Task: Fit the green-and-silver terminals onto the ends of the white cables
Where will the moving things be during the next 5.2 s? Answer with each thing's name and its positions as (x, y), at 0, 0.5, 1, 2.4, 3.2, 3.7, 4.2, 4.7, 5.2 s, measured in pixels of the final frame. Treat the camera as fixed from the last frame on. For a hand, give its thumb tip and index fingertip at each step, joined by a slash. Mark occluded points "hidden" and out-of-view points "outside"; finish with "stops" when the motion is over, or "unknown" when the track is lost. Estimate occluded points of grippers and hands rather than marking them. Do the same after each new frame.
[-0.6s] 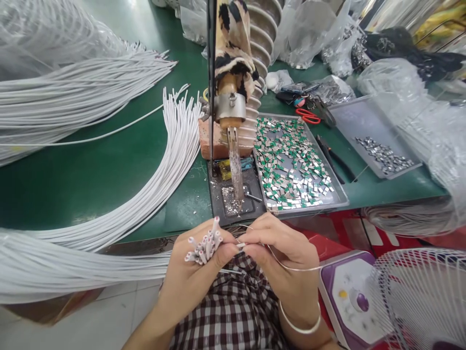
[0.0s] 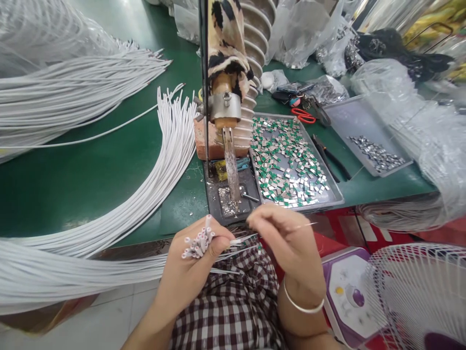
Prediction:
bunch of white cables: (199, 243) (204, 233) (208, 227) (210, 226) (200, 220) (214, 234) (209, 245) (202, 245) (200, 236)
thin solder wire: (297, 227) (315, 202) (285, 243) (286, 234) (279, 241) (285, 238) (285, 261) (289, 252) (308, 192)
green-and-silver terminal: hidden (272, 191) (240, 215) (243, 213) (236, 206) (243, 221) hidden hidden hidden
left hand: (227, 232)/(233, 245) (226, 225)/(232, 231) (228, 219)/(234, 230) (230, 220)/(235, 229) (226, 214)/(232, 221) (232, 228)/(238, 238) (243, 242)/(250, 248) (234, 238)/(239, 244) (228, 228)/(231, 233)
right hand: (260, 212)/(251, 223) (275, 187)/(272, 191) (244, 217)/(242, 216) (256, 217)/(246, 224) (254, 220)/(243, 213) (253, 220)/(244, 213) (241, 241)/(231, 242) (246, 241)/(233, 241) (275, 185)/(269, 186)

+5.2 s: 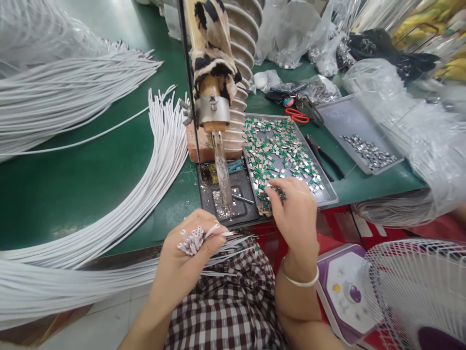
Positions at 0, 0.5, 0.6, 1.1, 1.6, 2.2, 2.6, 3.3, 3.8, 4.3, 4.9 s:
bunch of white cables: (193, 242) (201, 232) (202, 232) (200, 233) (199, 233) (190, 229) (187, 234) (195, 225) (187, 223) (192, 226) (187, 227)
thin solder wire: (301, 193) (277, 225) (278, 228) (276, 233) (277, 238) (272, 242) (272, 243) (274, 223) (269, 242) (272, 240) (271, 244)
green-and-silver terminal: hidden (240, 215) (239, 215) (238, 216) (236, 218) (234, 214) (232, 219) (233, 213) (227, 208) (230, 213) (226, 213)
left hand: (222, 232)/(225, 237) (226, 221)/(231, 226) (227, 221)/(233, 225) (224, 223)/(232, 229) (222, 224)/(231, 235) (216, 218)/(224, 232) (215, 221)/(220, 237) (222, 221)/(224, 237) (219, 218)/(219, 234) (222, 222)/(221, 239) (219, 223)/(221, 236)
right hand: (269, 186)/(263, 187) (245, 215)/(237, 212) (244, 216)/(235, 215) (242, 217)/(236, 212) (241, 219)/(234, 214) (249, 222)/(237, 216) (246, 233)/(236, 227) (250, 218)/(235, 210) (244, 226)/(233, 220) (246, 226)/(238, 220) (242, 232)/(236, 223)

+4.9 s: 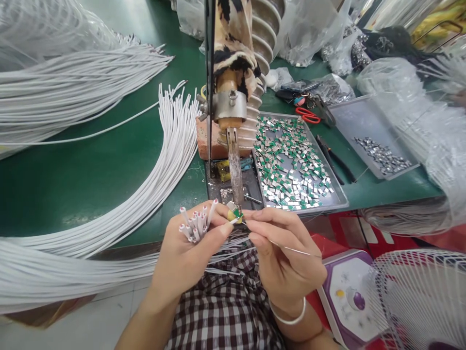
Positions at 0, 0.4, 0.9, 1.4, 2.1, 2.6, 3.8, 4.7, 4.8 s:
bunch of white cables: (197, 225) (212, 240) (227, 257) (210, 247) (212, 238) (210, 233) (197, 232) (199, 222) (198, 222)
thin solder wire: (284, 247) (290, 237) (299, 265) (289, 253) (317, 193) (285, 225) (292, 249) stops
green-and-silver terminal: (236, 212) (246, 223) hidden hidden hidden hidden hidden hidden hidden
green-and-silver terminal: hidden hidden hidden hidden hidden (248, 216) (242, 220) (240, 210) (239, 209)
left hand: (228, 222)/(230, 235) (236, 230)/(241, 244) (249, 249)/(256, 258) (239, 236)/(243, 246) (236, 231)/(243, 239) (235, 221)/(239, 232) (225, 220)/(232, 232) (232, 217)/(232, 229) (231, 217)/(232, 229)
right hand: (252, 233)/(248, 224) (254, 221)/(251, 217) (251, 246)/(247, 246) (250, 239)/(240, 237) (275, 184)/(276, 187) (251, 215)/(242, 214) (259, 232)/(247, 230) (261, 226)/(252, 219) (259, 225)/(249, 216)

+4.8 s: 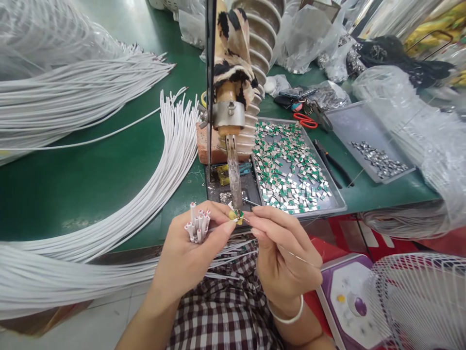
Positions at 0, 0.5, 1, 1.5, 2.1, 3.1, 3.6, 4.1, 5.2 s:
bunch of white cables: (197, 226) (199, 231) (196, 228) (196, 234) (194, 248) (196, 251) (206, 238) (206, 236) (195, 234)
thin solder wire: (287, 251) (290, 250) (283, 251) (290, 254) (297, 249) (316, 213) (294, 221) (288, 237) (286, 250)
green-and-silver terminal: hidden hidden hidden hidden hidden (275, 199) (258, 219) (247, 220) (243, 222)
left hand: (230, 220)/(231, 232) (231, 227)/(232, 238) (231, 221)/(230, 233) (228, 229)/(228, 240) (222, 235)/(231, 245) (228, 239)/(234, 248) (231, 226)/(236, 235) (234, 225)/(241, 233) (227, 225)/(232, 234)
right hand: (258, 228)/(248, 219) (258, 232)/(250, 222) (256, 230)/(249, 221) (257, 233)/(249, 221) (253, 241)/(256, 237) (278, 202)/(269, 205) (264, 210)/(263, 216) (249, 222)/(249, 224) (258, 234)/(247, 231)

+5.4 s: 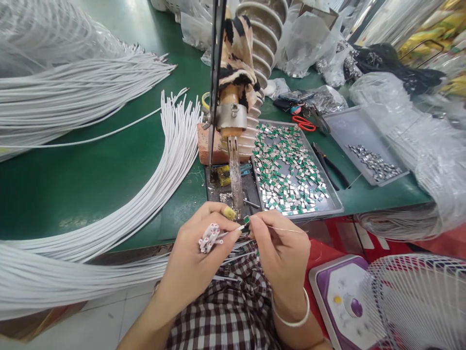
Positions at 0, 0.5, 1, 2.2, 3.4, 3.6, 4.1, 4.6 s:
bunch of white cables: (210, 237) (204, 228) (197, 226) (195, 227) (217, 258) (205, 254) (196, 250) (209, 256)
thin solder wire: (281, 229) (283, 234) (283, 251) (282, 255) (287, 261) (287, 258) (308, 218) hidden
green-and-silver terminal: (246, 222) (240, 216) (239, 214) (237, 211) hidden hidden hidden hidden
left hand: (233, 227)/(238, 236) (232, 223)/(234, 237) (231, 221)/(234, 230) (229, 221)/(233, 231) (241, 259)/(244, 249) (236, 244)/(238, 258) (232, 243)/(236, 253) (240, 247)/(243, 258)
right hand: (256, 219)/(246, 232) (258, 224)/(247, 215) (252, 229)/(247, 220) (253, 229)/(245, 219) (239, 249)/(234, 255) (244, 246)/(239, 250) (277, 207)/(267, 215) (278, 187)/(271, 192)

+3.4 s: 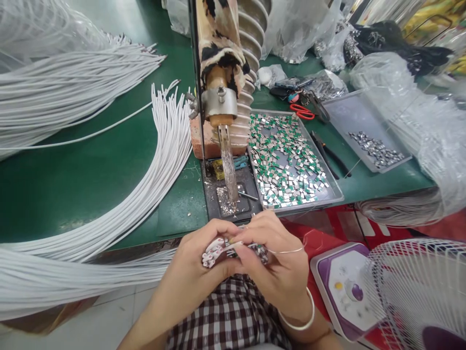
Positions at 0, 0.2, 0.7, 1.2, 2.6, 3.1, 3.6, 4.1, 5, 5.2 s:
bunch of white cables: (215, 252) (202, 248) (193, 245) (206, 250) (193, 226) (190, 228) (192, 224) (189, 224) (198, 225) (196, 222)
thin solder wire: (284, 252) (284, 249) (306, 208) hidden (281, 238) (279, 240) (289, 232) (275, 247) (280, 223) (276, 238)
left hand: (240, 251)/(241, 242) (233, 238)/(236, 250) (229, 237)/(233, 246) (237, 240)/(241, 250) (224, 214)/(229, 226) (222, 217)/(227, 229) (223, 214)/(228, 224) (223, 214)/(228, 225) (227, 217)/(228, 231) (227, 215)/(229, 228)
right hand: (236, 242)/(231, 248) (241, 239)/(235, 243) (274, 199)/(264, 207) (276, 178)/(269, 184) (252, 219)/(245, 217) (248, 225)/(240, 220) (259, 219)/(256, 213) (244, 222)/(241, 219) (257, 214)/(240, 210) (250, 218)/(242, 212)

